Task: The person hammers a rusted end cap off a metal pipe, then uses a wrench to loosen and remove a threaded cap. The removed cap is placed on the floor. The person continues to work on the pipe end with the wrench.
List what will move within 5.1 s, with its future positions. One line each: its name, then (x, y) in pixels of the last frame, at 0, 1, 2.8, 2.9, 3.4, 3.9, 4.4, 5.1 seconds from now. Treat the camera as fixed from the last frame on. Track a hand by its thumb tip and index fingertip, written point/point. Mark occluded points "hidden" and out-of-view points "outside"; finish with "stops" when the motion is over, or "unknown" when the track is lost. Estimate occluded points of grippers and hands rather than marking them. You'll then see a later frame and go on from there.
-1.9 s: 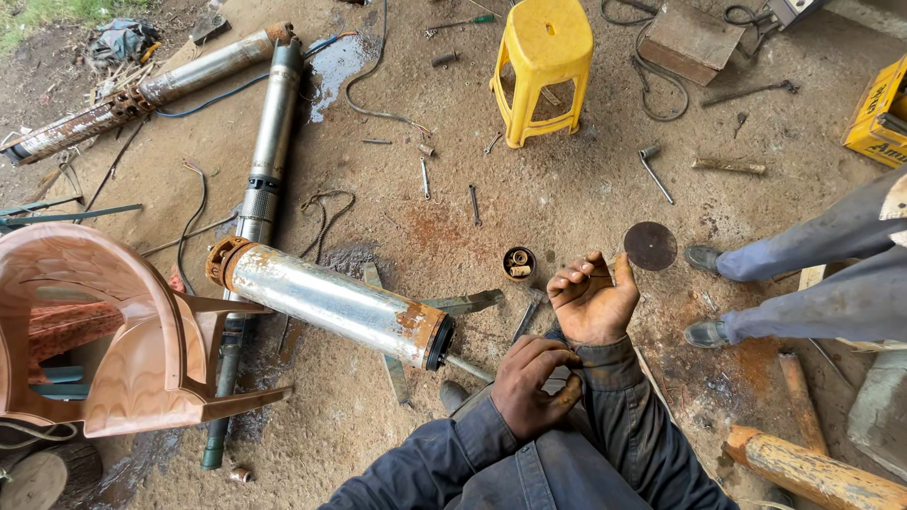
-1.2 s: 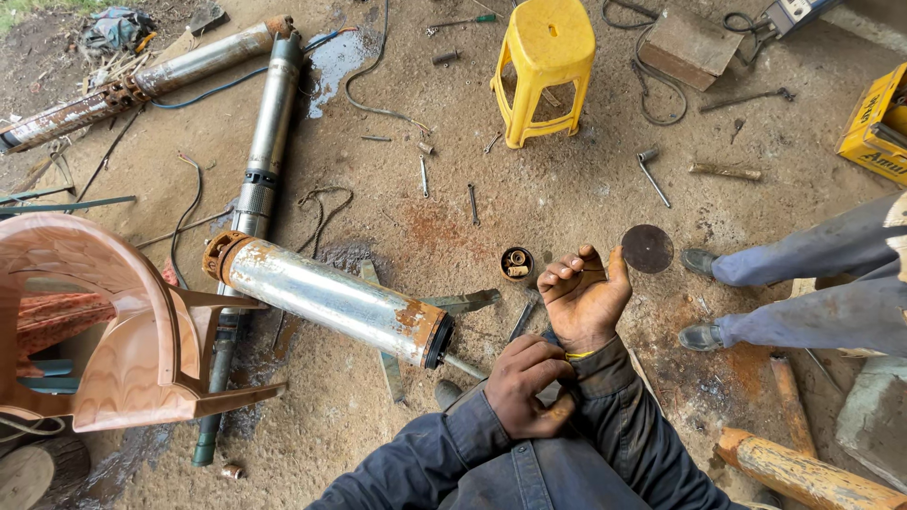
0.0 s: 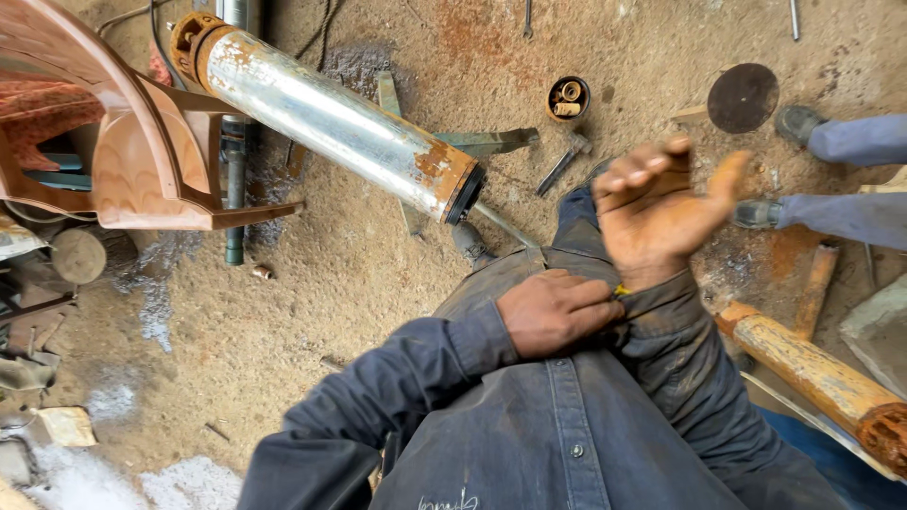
rusty steel pipe with black end cap: (329, 119) (329, 119) (329, 119) (329, 119) (320, 120) (333, 126) (345, 131) (343, 125)
offset ring wrench: hidden hidden (542, 42) (578, 42) (531, 296) (456, 291) (475, 296) (462, 290)
left hand: (594, 330)/(617, 307) (491, 259)/(529, 308) (447, 137)/(428, 134) (451, 163)/(435, 155) (445, 173)/(440, 164) unknown
right hand: (739, 155)/(672, 162) (568, 342)/(500, 299) (521, 44)/(519, 45) (556, 38)/(559, 47) (532, 267)/(518, 286) (465, 254)/(452, 276) (470, 255)/(463, 278) (439, 306)/(447, 307)

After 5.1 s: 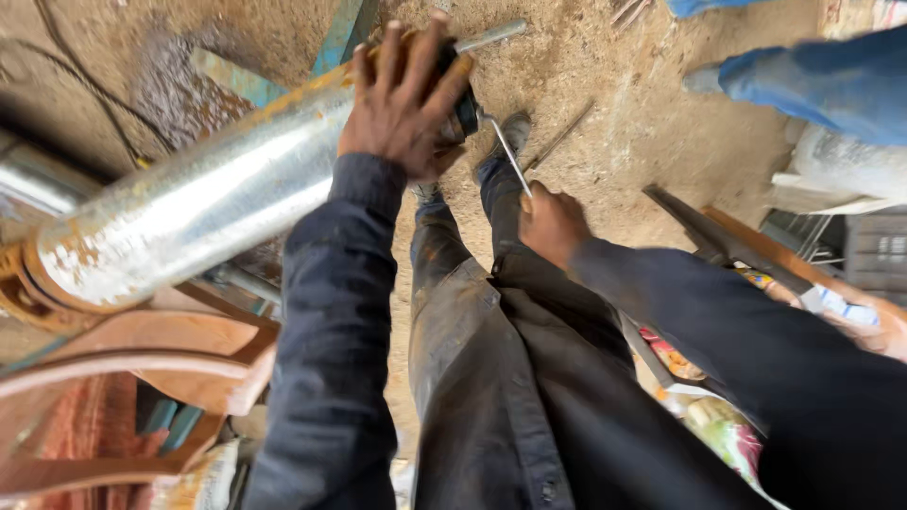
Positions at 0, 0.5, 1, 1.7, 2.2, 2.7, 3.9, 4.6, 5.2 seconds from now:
rusty steel pipe with black end cap: (234, 191) (242, 176) (254, 180) (272, 173) (237, 181) (232, 185) (235, 182) (249, 176) (245, 185)
offset ring wrench: (513, 167) (492, 164) (452, 44) (500, 197) (452, 71) (519, 158) (521, 169) (430, 23) (504, 183)
left hand: (458, 145)/(465, 56) (422, 119)/(412, 39) (426, 129)/(415, 46) (405, 98)/(399, 32) (416, 126)/(402, 48) (415, 119)/(403, 39) (417, 124)/(402, 44) (406, 118)/(390, 36) (403, 108)/(389, 29)
right hand: (512, 206)/(518, 196) (535, 128)/(499, 155) outside (540, 212)/(518, 212) outside (575, 199)/(553, 176) (574, 216)/(529, 228) outside (539, 204)/(508, 188)

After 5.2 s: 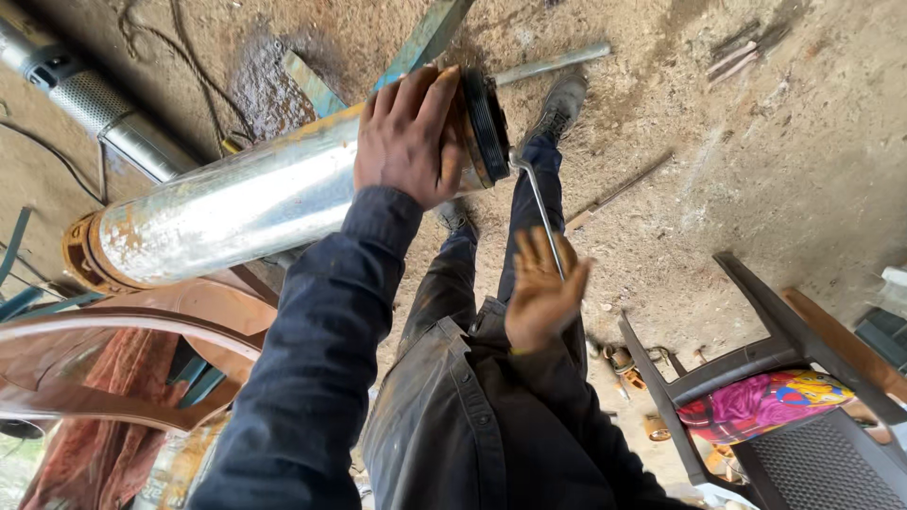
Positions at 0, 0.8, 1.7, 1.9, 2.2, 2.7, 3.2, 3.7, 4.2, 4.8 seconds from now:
offset ring wrench: (547, 229) (557, 190) (508, 76) (520, 64) (554, 224) (650, 187) (546, 97) (576, 196) (532, 96) (584, 61)
left hand: (446, 144)/(446, 65) (452, 144)/(444, 61) (453, 155)/(444, 75) (453, 159)/(444, 77) (447, 146)/(440, 69) (444, 122)/(445, 55) (452, 121)/(445, 57) (464, 120)/(448, 60) (453, 136)/(444, 69) (503, 145)/(496, 115)
right hand: (581, 259)/(550, 236) (500, 164)/(524, 195) outside/(478, 25) (454, 76)/(485, 106) (573, 293)/(574, 299) (734, 188)/(660, 216) outside/(598, 23) (620, 237)/(588, 216) (512, 16)/(514, 44) outside/(576, 35)

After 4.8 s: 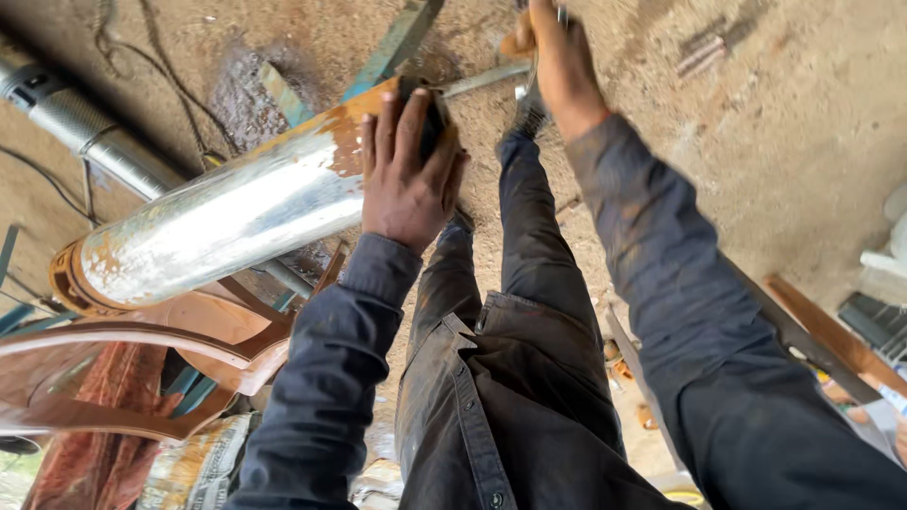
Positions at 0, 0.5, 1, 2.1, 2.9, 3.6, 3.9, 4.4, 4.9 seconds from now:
rusty steel pipe with black end cap: (248, 205) (271, 201) (275, 198) (265, 205) (275, 193) (286, 195) (287, 192) (287, 191) (300, 195)
offset ring wrench: (536, 71) (530, 206) (499, 206) (492, 204) (483, 203) (472, 196) (465, 186) (468, 189) (460, 179)
left hand: (459, 156)/(451, 128) (451, 159)/(441, 151) (431, 157)/(431, 139) (443, 156)/(442, 144) (430, 151)/(436, 143) (443, 166)/(432, 150) (440, 170)/(440, 150) (444, 164)/(428, 116) (430, 123)/(410, 107)
right hand: (547, 3)/(528, 46) (542, 187)/(514, 197) (514, 238)/(498, 223) (506, 243)/(500, 194) (494, 245)/(491, 204) (476, 218)/(484, 215) (473, 207)/(479, 207) (467, 202)/(471, 221) (463, 203)/(458, 217)

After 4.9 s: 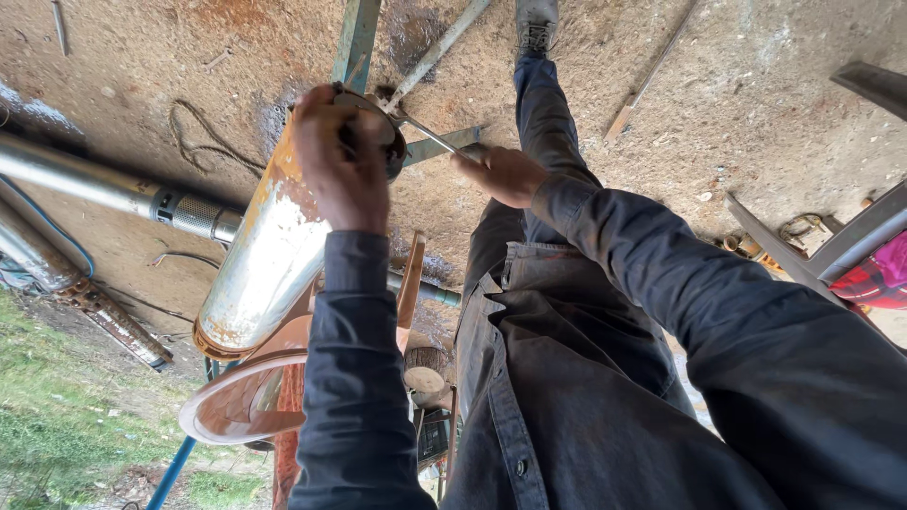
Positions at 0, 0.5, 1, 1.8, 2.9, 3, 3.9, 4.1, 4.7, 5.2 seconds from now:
rusty steel pipe with black end cap: (281, 234) (275, 234) (262, 227) (250, 209) (229, 228) (242, 235) (240, 211) (241, 229) (255, 227) (228, 207)
offset ring wrench: (446, 144) (462, 162) (473, 170) (449, 141) (357, 142) (415, 174) (381, 147) (372, 140) (474, 183) (490, 164)
left hand: (361, 118)/(340, 112) (273, 129)/(284, 116) (293, 128)/(300, 121) (294, 137)/(297, 123) (309, 142)/(301, 123) (301, 139)/(303, 123) (288, 131)/(294, 118) (298, 137)/(302, 120) (291, 138)/(300, 124) (306, 149)/(319, 146)
right hand: (454, 168)/(466, 180) (466, 183)/(495, 204) (478, 186)/(497, 196) (444, 123)/(459, 126) (333, 197)/(374, 209) (417, 251)/(428, 260) unknown

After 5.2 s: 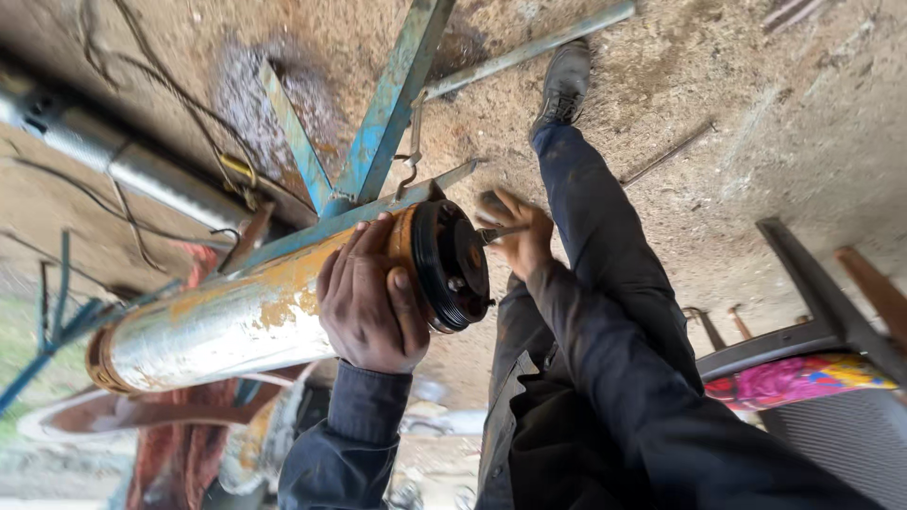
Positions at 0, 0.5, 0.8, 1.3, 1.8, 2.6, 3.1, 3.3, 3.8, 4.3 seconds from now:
rusty steel pipe with black end cap: (269, 312) (257, 303) (260, 318) (260, 349) (253, 331) (258, 317) (274, 328) (286, 328) (317, 252) (278, 252)
offset ring wrench: (503, 231) (474, 148) (445, 131) (450, 257) (520, 231) (538, 236) (514, 216) (488, 208) (467, 206) (434, 138)
left hand: (394, 266)/(394, 245) (374, 270)/(377, 266) (371, 264)/(365, 237) (380, 231)/(367, 196) (395, 190)/(388, 188) (415, 185)/(401, 181) (368, 166)/(365, 169) (360, 189)/(371, 190) (365, 229)/(373, 226) (320, 215)/(340, 237)
right hand: (518, 203)/(497, 185) (456, 47)/(455, 51) (379, 10)/(404, 69) (441, 233)/(437, 246) (496, 259)/(503, 197) (537, 257)/(557, 254) (562, 219)/(536, 235) (570, 195)/(523, 206) (513, 108)/(491, 145) outside/(427, 53)

